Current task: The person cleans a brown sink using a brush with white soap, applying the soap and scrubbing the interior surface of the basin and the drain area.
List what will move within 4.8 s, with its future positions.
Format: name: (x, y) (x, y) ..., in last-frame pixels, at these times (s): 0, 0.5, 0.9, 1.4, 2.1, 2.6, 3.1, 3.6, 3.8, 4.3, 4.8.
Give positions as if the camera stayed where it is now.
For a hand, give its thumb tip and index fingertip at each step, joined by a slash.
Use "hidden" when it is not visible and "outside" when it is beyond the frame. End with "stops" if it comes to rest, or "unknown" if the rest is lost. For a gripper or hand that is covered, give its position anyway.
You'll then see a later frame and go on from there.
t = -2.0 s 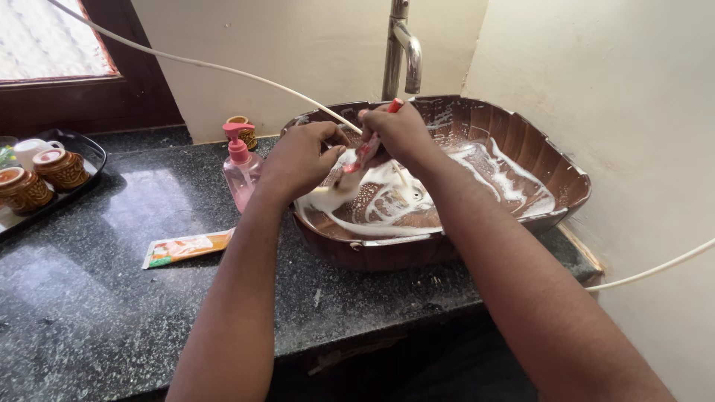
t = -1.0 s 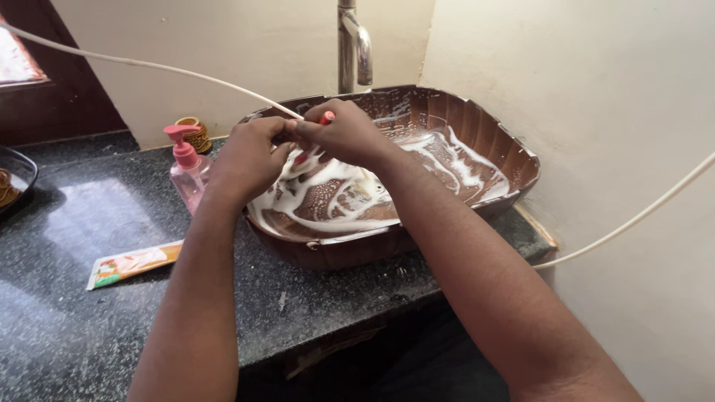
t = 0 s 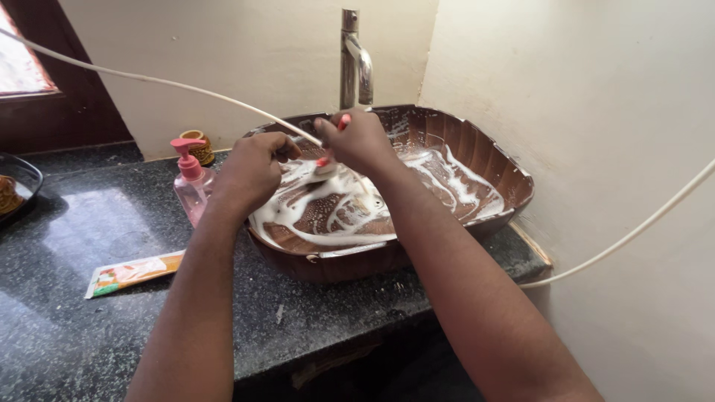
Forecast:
red-handled paintbrush: (330, 151) (322, 159) (327, 162) (318, 172) (319, 171) (304, 164) (322, 166) (312, 162) (296, 146) (302, 166) (311, 169)
left hand: (272, 159)/(294, 152) (282, 155)/(294, 153) (294, 160)/(295, 154) (294, 169)/(297, 162) (279, 164)/(294, 159) (281, 138)/(282, 145) (287, 132)/(281, 153) (266, 116)/(283, 149) (247, 111)/(282, 140) (235, 115)/(274, 137) (244, 113)/(271, 143)
right hand: (314, 121)/(323, 143) (305, 130)/(313, 153) (313, 126)/(320, 153) (304, 144)/(316, 164) (314, 136)/(318, 156) (296, 132)/(296, 158) (307, 137)/(316, 157) (302, 134)/(314, 148) (289, 122)/(288, 141) (293, 138)/(304, 156) (291, 144)/(307, 162)

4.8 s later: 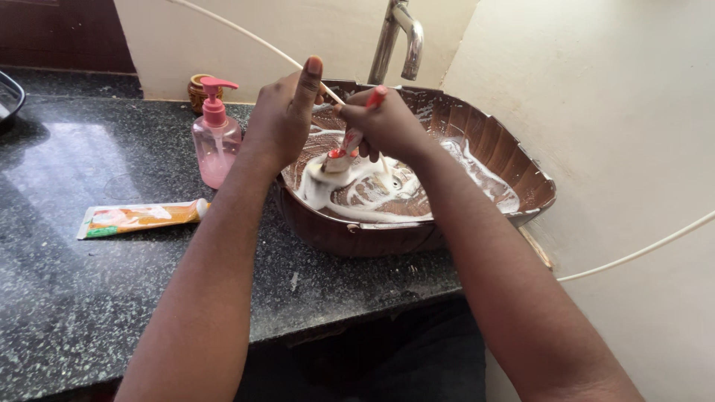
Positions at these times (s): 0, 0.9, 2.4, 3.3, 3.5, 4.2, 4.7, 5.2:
red-handled paintbrush: (351, 140) (370, 127) (377, 140) stops
left hand: (310, 62)/(313, 104) (313, 66)/(318, 103) (322, 68)/(317, 114) (325, 67)/(315, 115) stops
right hand: (337, 109)/(347, 131) (364, 98)/(373, 114) (373, 105)/(376, 128) stops

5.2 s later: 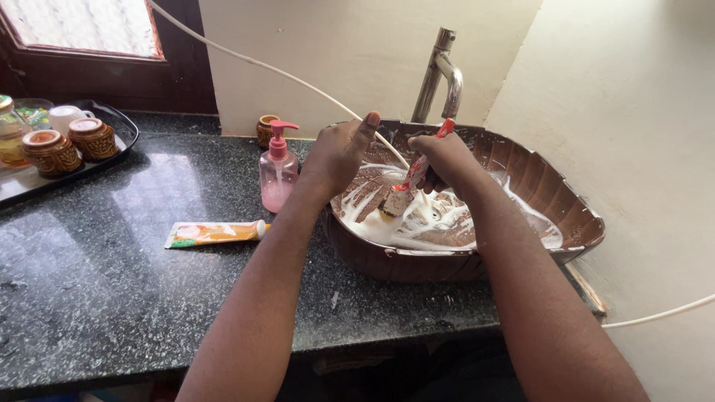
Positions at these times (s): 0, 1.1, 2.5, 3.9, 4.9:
left hand: (374, 114)/(360, 151) (376, 116)/(360, 152) (376, 117)/(360, 153) (386, 153)/(372, 151) (385, 154)/(373, 152)

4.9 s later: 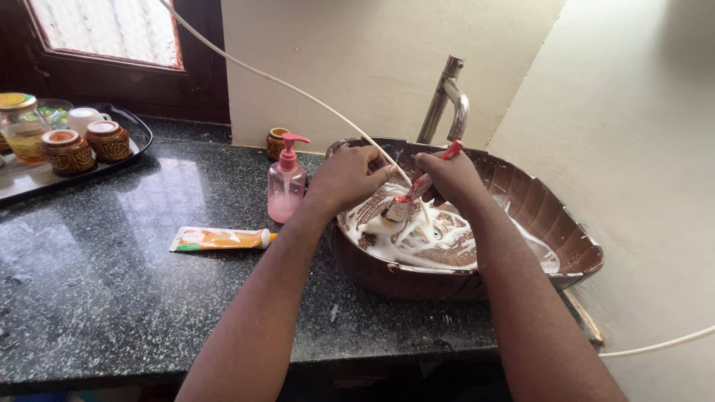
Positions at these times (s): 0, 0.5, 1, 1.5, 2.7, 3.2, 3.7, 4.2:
red-handled paintbrush: (420, 185) (404, 191) (417, 203) (417, 201) (420, 191) stops
right hand: (419, 159)/(418, 177) (402, 165)/(398, 187) (412, 177)/(412, 189) (411, 177)/(416, 191) (411, 160)/(420, 178) (412, 154)/(419, 173) (420, 150)/(423, 167) (408, 162)/(414, 175)

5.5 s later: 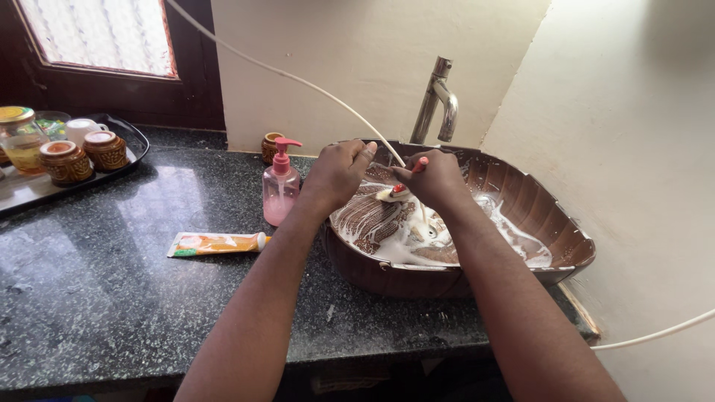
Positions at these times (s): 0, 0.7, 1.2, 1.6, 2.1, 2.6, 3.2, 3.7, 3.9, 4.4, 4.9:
red-handled paintbrush: (404, 183) (395, 189) (399, 190) (392, 198) (507, 218) (440, 173) (483, 179) (439, 184) (427, 183) (442, 169) (496, 178)
right hand: (391, 171)/(406, 178) (397, 158)/(390, 177) (390, 170)/(396, 185) (389, 165)/(392, 187) (487, 190)/(498, 214) (451, 146)/(444, 169) (483, 162)/(494, 175) (438, 173)/(433, 176) (425, 180)/(419, 181) (438, 181)/(438, 173) (500, 175)/(500, 174)

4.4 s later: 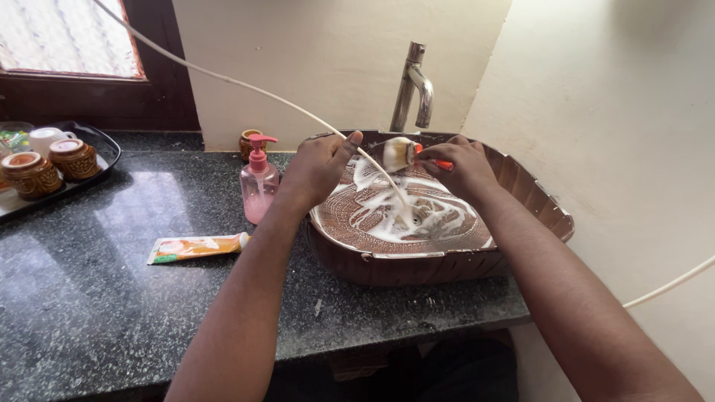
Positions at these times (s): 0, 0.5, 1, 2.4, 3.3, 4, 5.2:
red-handled paintbrush: (422, 156) (477, 162) (472, 152) (452, 162) (473, 181) (451, 187) (525, 173)
right hand: (419, 169)/(419, 160) (481, 159)/(481, 159) (466, 145)/(467, 144) (457, 163)/(452, 160) (473, 160)/(469, 164) (453, 169)/(446, 175) (529, 169)/(521, 165)

